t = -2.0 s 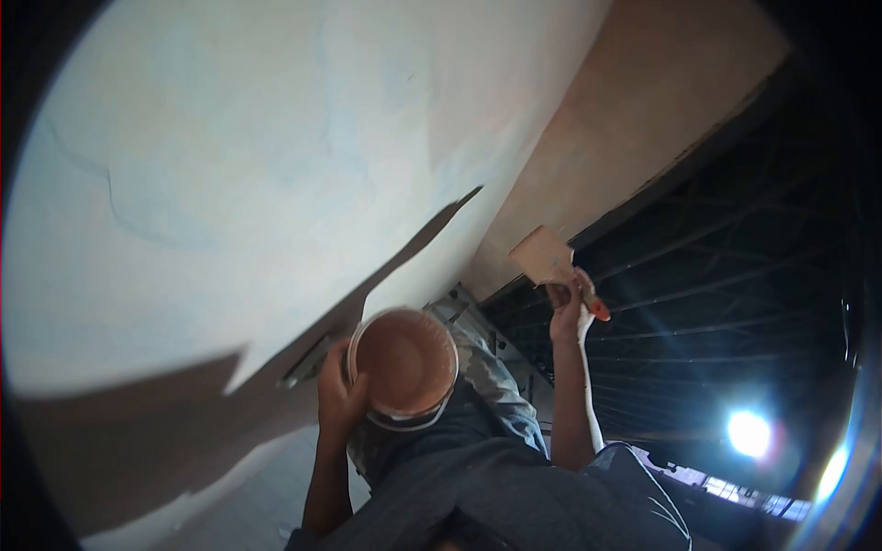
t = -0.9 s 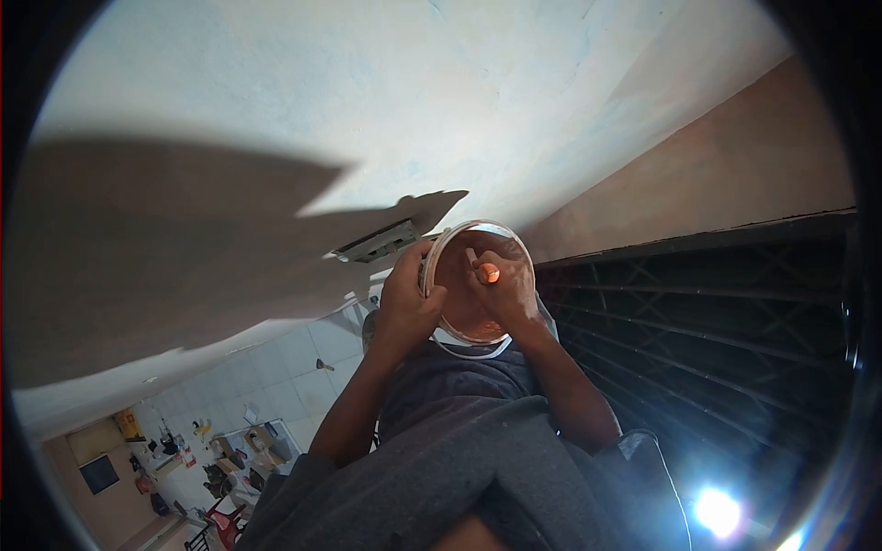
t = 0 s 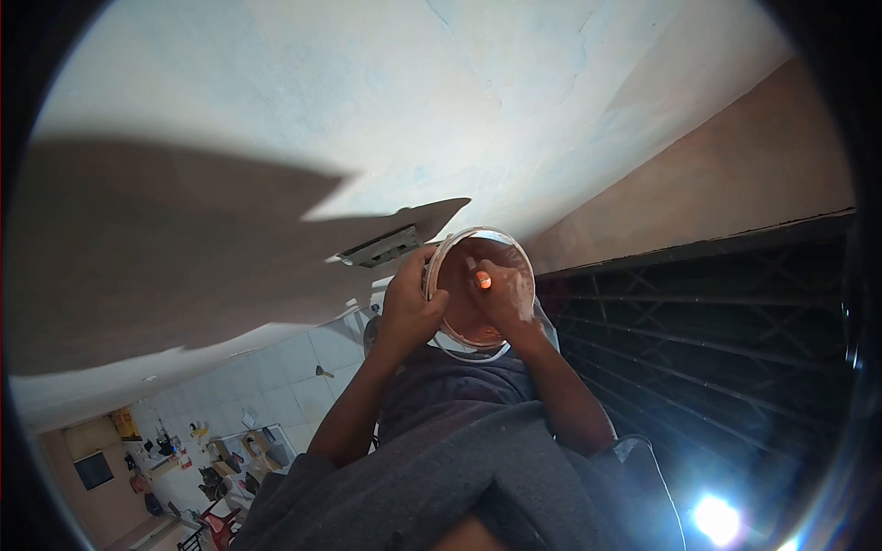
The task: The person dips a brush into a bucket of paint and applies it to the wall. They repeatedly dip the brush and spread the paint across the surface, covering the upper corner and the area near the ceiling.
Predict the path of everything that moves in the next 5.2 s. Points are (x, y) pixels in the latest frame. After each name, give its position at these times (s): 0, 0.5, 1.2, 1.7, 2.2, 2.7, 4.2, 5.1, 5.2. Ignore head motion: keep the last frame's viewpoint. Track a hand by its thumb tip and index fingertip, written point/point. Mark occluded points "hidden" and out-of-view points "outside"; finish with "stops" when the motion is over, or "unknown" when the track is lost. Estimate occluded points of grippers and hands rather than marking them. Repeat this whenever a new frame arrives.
white paint bucket: (473, 292) (470, 289) (465, 277) (483, 249) (468, 254) (473, 252) (482, 247) stops
wide paintbrush with orange-tipped handle: (481, 278) (518, 283) (537, 277) (564, 256) (664, 210) (764, 104) (744, 156) (813, 128) (732, 142)
left hand: (437, 292)/(437, 254) (434, 286)/(433, 249) (422, 272)/(423, 240) (433, 242)/(437, 208) (422, 241)/(426, 212) (429, 237)/(437, 208) (427, 229)/(440, 195) stops
right hand: (472, 272)/(480, 275) (523, 284)/(523, 279) (564, 283)/(559, 274) (596, 279)/(586, 261) (679, 245)/(687, 233) (778, 111)/(777, 94) (731, 181)/(737, 159) unknown

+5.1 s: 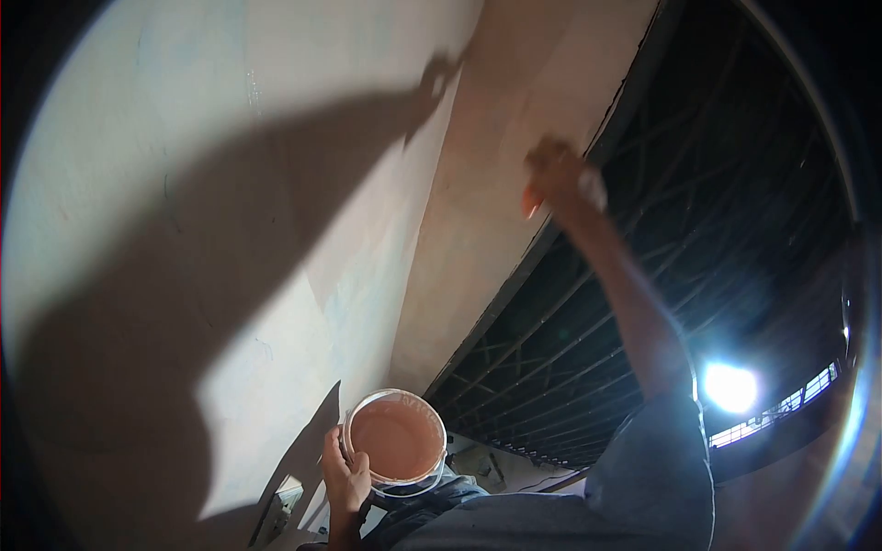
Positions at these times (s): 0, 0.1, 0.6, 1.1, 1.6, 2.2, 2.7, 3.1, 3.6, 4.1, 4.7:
wide paintbrush with orange-tipped handle: (543, 171) (493, 237) (537, 57) (444, 257) outside (469, 188) (495, 53) (488, 84) (511, 37) (548, 102) (628, 12)
right hand: (543, 180)/(535, 160) (494, 258)/(488, 251) (535, 65)/(527, 49) (440, 271)/(441, 262) outside (451, 233)/(452, 205) (487, 60)/(489, 53) (469, 127)/(469, 102) (510, 47)/(503, 34) (538, 131)/(532, 119) (626, 19)/(619, 0)

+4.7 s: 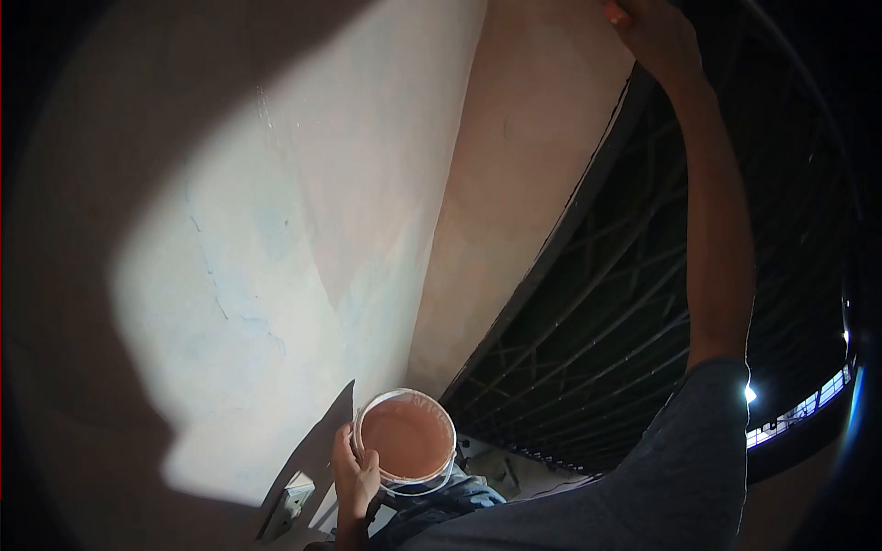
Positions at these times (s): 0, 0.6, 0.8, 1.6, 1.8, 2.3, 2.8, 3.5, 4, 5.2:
white paint bucket: (407, 439) (409, 437) (408, 437) (409, 437) (409, 435) (411, 433) (409, 436) (408, 438) (407, 446) (420, 456)
wide paintbrush with orange-tipped handle: (616, 11) (496, 299) (514, 270) (485, 306) (502, 250) (518, 241) (572, 195) (502, 323) (491, 339) (527, 266)
left hand: (368, 454)/(354, 426) (366, 451)/(355, 423) (369, 453)/(357, 424) (368, 450)/(352, 424) (372, 452)/(359, 423) (371, 450)/(357, 421) (369, 453)/(357, 423) (369, 453)/(356, 425) (366, 461)/(352, 434) (374, 469)/(354, 444)
right hand: (614, 19)/outside (498, 319)/(495, 314) (514, 285)/(508, 280) (484, 323)/(479, 320) (501, 256)/(496, 256) (506, 269)/(506, 260) (572, 212)/(558, 200) (499, 340)/(497, 330) (517, 343)/(511, 336) (585, 274)/(564, 262)

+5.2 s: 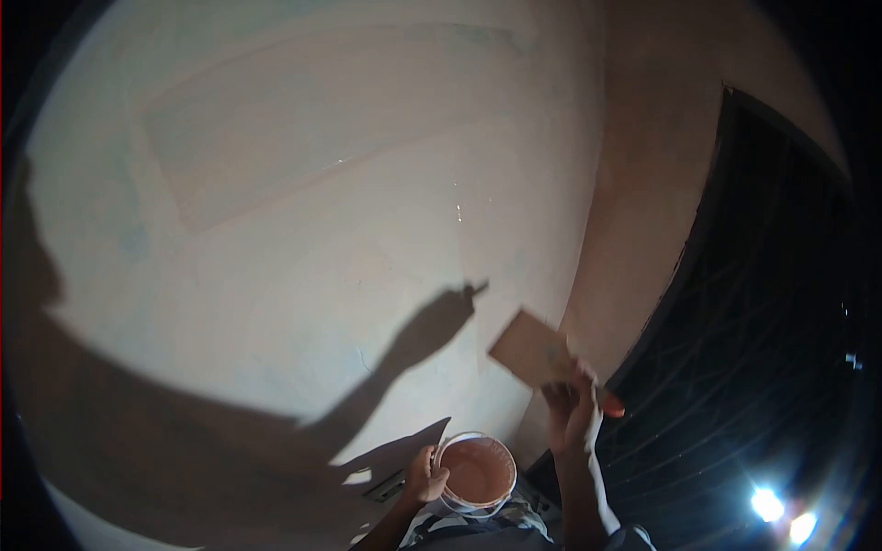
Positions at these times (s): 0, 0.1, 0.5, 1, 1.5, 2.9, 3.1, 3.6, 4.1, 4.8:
wide paintbrush with orange-tipped handle: (549, 361) (549, 300) (534, 185) (546, 177) (531, 183) (554, 267) (536, 316) (545, 353) (590, 234) (574, 313)
right hand: (585, 372)/(577, 362) (593, 324)/(583, 309) (582, 207)/(569, 194) (588, 201)/(577, 190) (577, 212)/(566, 195) (581, 286)/(575, 275) (555, 332)/(552, 323) (550, 347)/(548, 346) (613, 243)/(608, 235) (584, 309)/(584, 306)

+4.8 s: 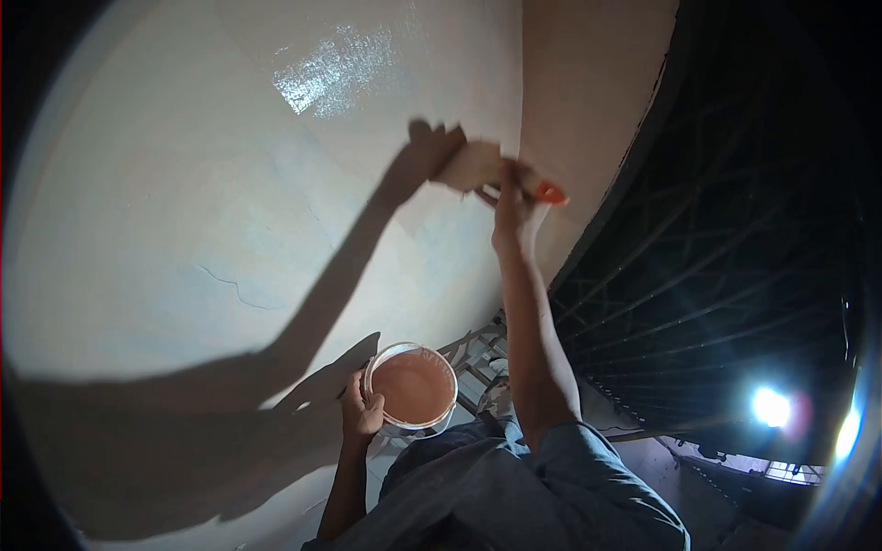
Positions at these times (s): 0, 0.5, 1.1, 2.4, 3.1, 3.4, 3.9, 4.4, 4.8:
wide paintbrush with orange-tipped handle: (491, 172) (503, 229) (464, 331) (418, 372) (432, 370) (433, 368) (438, 358) (425, 355) (336, 313)
right hand: (504, 166)/(506, 159) (518, 227)/(517, 223) (470, 327)/(471, 315) (417, 375)/(416, 368) (438, 369)/(435, 362) (442, 366)/(439, 359) (460, 359)/(456, 350) (451, 364)/(449, 355) (383, 352)/(379, 307)

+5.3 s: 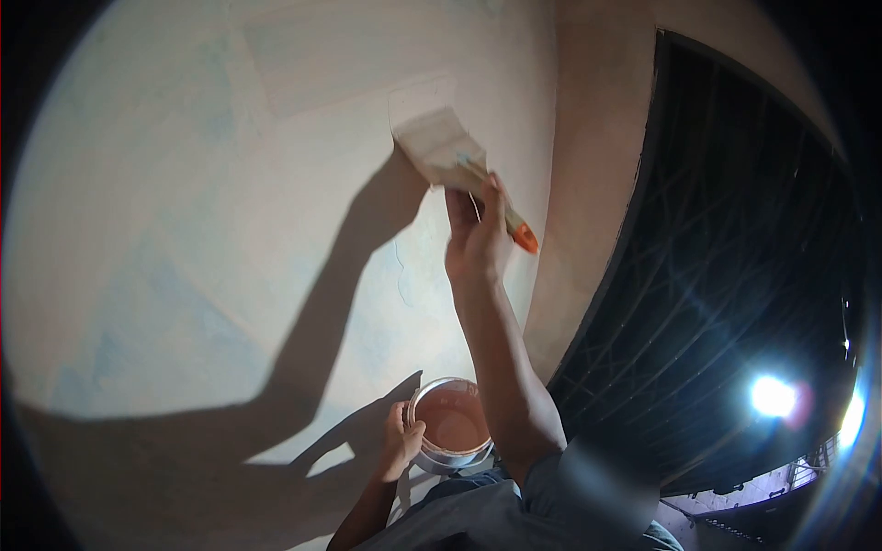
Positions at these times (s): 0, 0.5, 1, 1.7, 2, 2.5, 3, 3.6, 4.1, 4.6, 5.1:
wide paintbrush with orange-tipped handle: (460, 165) (482, 140) (493, 158) (504, 296) (519, 219) (513, 261) (532, 214) (514, 319) (544, 169) (511, 327) (540, 167)
right hand: (498, 183)/(490, 172) (517, 150)/(509, 144) (526, 174)/(519, 167) (521, 295)/(518, 294) (529, 209)/(534, 208) (528, 261)/(523, 259) (543, 206)/(540, 205) (521, 313)/(519, 312) (563, 169)/(558, 163) (521, 323)/(519, 322) (558, 159)/(551, 155)

